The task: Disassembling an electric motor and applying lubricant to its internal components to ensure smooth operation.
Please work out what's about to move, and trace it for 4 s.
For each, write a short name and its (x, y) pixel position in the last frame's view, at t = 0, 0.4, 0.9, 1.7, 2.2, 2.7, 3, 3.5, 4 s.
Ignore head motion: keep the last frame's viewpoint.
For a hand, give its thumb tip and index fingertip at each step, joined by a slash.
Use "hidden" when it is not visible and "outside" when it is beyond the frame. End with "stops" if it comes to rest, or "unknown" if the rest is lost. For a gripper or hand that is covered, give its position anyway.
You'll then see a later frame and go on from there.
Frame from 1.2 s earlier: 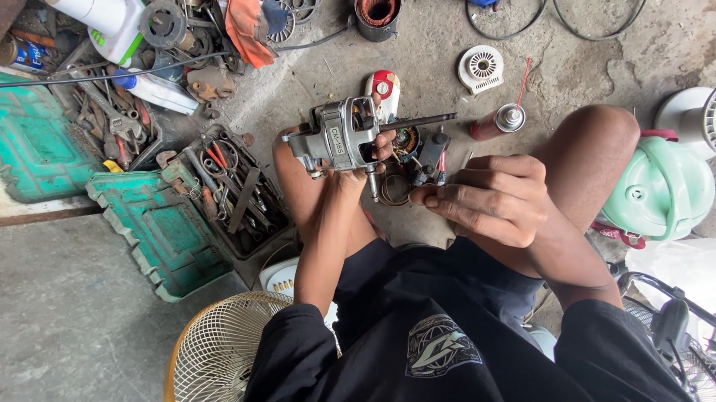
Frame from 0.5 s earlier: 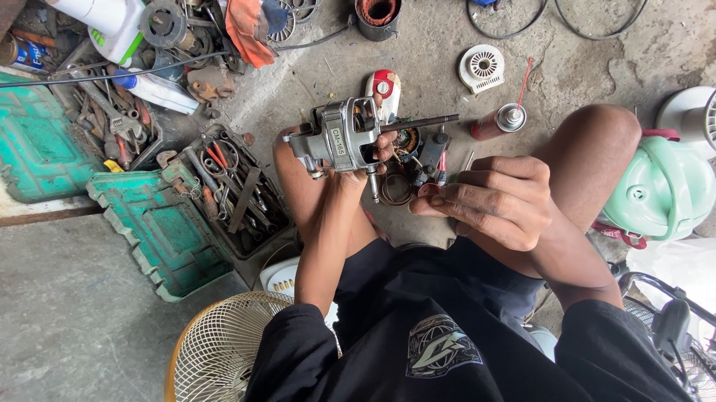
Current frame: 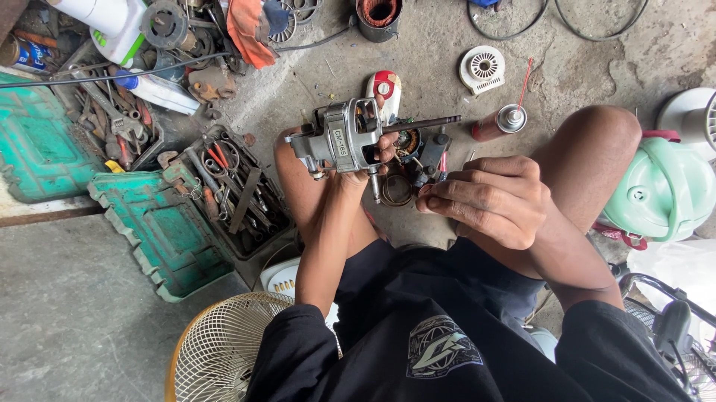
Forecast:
silver electric fan motor with shaft: (348, 137) (349, 135) (350, 134) (357, 126) (358, 124) stops
left hand: (334, 126)/(380, 93) (333, 124)/(379, 95) (338, 124)/(384, 93) (324, 144)/(392, 90) (324, 135)/(395, 86) (325, 137)/(394, 83) (324, 137)/(394, 81) (328, 136)/(392, 85) (327, 138)/(384, 94)
right hand: (454, 227)/(429, 206) (459, 232)/(431, 202) (412, 140)/(424, 121) (426, 121)/(440, 107) (428, 120)/(437, 101) (424, 121)/(432, 90) (416, 126)/(424, 82) (423, 118)/(433, 94) (424, 116)/(435, 93)

